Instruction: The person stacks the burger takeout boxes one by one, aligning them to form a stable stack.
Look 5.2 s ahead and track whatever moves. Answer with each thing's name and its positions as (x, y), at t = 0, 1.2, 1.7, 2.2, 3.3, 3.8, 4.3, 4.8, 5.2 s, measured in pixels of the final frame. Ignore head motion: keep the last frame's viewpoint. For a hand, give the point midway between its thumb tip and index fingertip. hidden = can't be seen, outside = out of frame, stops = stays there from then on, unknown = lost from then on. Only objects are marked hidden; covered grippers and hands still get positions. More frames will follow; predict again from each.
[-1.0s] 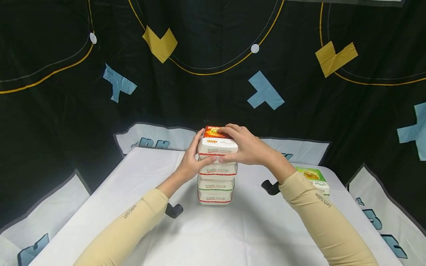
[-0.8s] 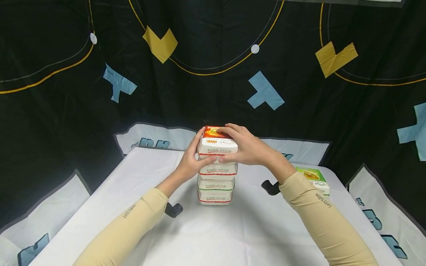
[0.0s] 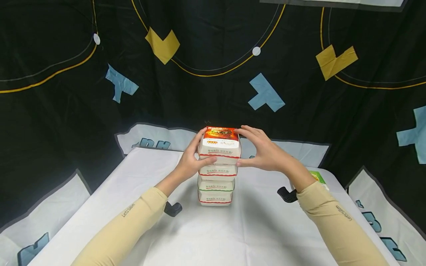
green and white burger box: (317, 180) (317, 180) (317, 180) (317, 180) (309, 184) (308, 183) stops
right hand: (230, 147) (266, 161) (276, 165) (283, 171) (294, 177) (296, 182) stops

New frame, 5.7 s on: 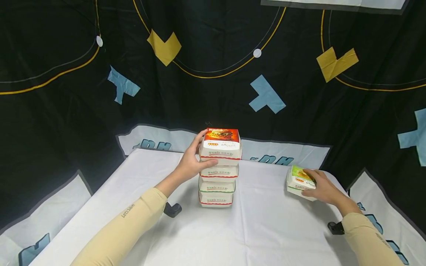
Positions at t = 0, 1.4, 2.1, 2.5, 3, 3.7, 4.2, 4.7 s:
green and white burger box: (303, 183) (294, 171) (287, 162) (282, 158) (274, 150) (267, 142) (261, 135) (256, 131)
right hand: (295, 180) (287, 170) (281, 162) (276, 158) (269, 151) (263, 142) (258, 136) (252, 133)

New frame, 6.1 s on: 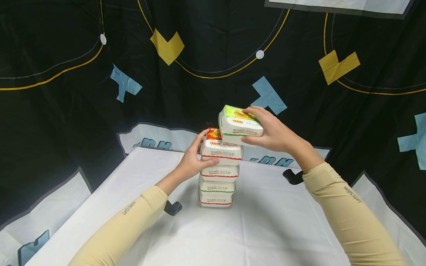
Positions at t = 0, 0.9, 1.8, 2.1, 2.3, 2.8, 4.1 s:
green and white burger box: (240, 125) (230, 124) (226, 123) (225, 123) (225, 123) (227, 123) (233, 123)
right hand: (237, 125) (228, 125) (223, 123) (224, 123) (224, 122) (225, 122) (231, 122)

